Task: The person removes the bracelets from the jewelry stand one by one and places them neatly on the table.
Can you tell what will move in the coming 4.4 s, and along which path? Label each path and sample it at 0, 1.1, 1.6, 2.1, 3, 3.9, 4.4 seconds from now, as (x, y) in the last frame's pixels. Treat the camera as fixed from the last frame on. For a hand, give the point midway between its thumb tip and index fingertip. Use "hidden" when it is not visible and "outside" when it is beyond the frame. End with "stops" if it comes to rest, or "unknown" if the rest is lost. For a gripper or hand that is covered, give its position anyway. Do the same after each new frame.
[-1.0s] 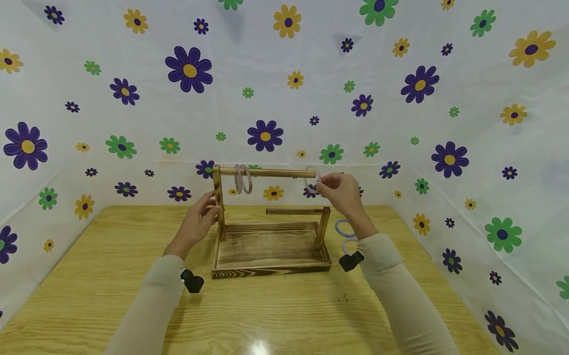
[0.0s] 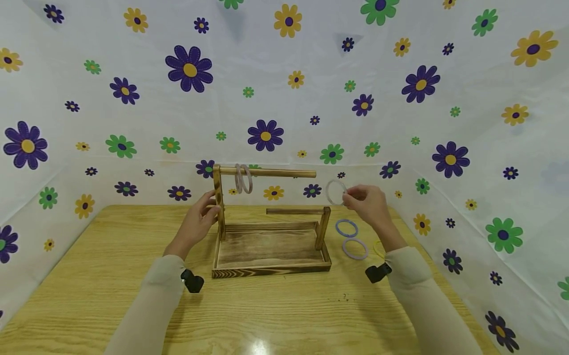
translucent white bracelet: (336, 192) (361, 213) (369, 227) stops
right hand: (344, 195) (368, 211) (377, 221) (380, 225) (383, 230) (383, 224) (373, 208)

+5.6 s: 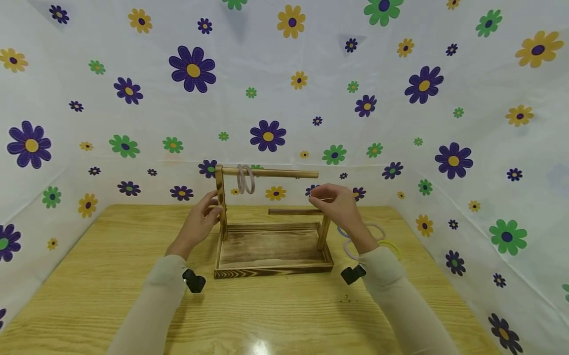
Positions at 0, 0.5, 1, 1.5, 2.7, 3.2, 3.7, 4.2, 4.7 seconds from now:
smoky brown bracelet: (250, 179) (250, 179) (250, 179) (250, 179) (248, 179) (247, 179) (254, 178) (259, 178) (267, 178)
right hand: (311, 196) (291, 194) (272, 194) (260, 192) (252, 189) (250, 190) (256, 188) (265, 185) (272, 184)

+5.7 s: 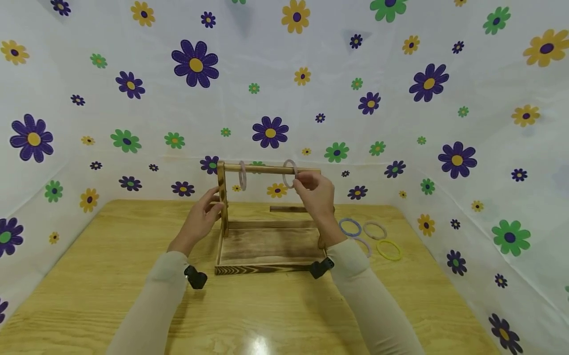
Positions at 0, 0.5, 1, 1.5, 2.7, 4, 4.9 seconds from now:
smoky brown bracelet: (290, 174) (299, 175) (307, 176) (321, 177) (354, 205) (391, 249) (398, 266)
right hand: (296, 178) (304, 179) (315, 180) (329, 180) (365, 200) (399, 239) (406, 253)

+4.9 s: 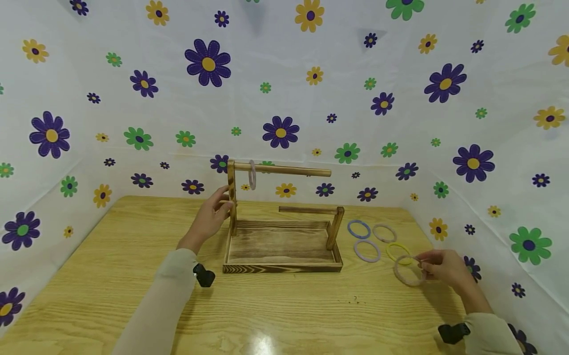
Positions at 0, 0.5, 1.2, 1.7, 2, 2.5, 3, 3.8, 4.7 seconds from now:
right hand: (417, 258) (415, 263) (413, 265) (412, 266) (408, 261) (382, 239) (350, 217) (334, 204) (296, 189)

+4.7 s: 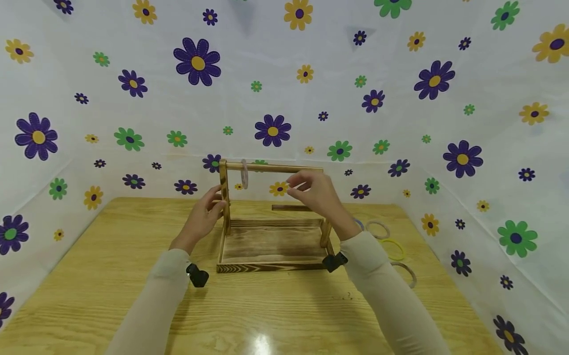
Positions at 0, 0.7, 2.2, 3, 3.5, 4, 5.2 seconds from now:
pale pinkish-gray bracelet: (244, 175) (244, 175) (246, 174) (257, 172) (268, 170) (278, 170) (307, 170)
right hand: (289, 187) (265, 181) (250, 180) (260, 178) (271, 175) (283, 175) (313, 173)

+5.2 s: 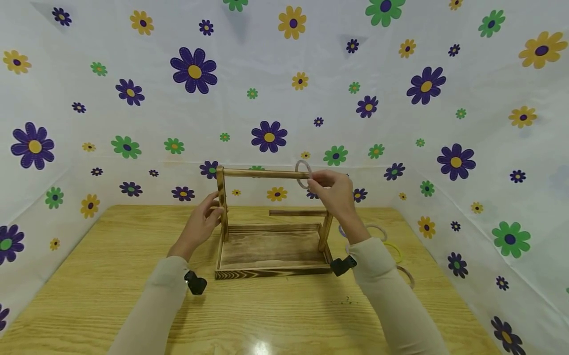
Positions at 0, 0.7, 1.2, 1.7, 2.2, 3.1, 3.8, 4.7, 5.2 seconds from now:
pale pinkish-gray bracelet: (304, 175) (325, 174) (339, 178) (348, 185) (354, 200) (359, 237) (359, 252) (360, 267) (360, 272)
right hand: (309, 178) (331, 178) (344, 182) (354, 188) (364, 199) (368, 231) (366, 245) (367, 256) (365, 260)

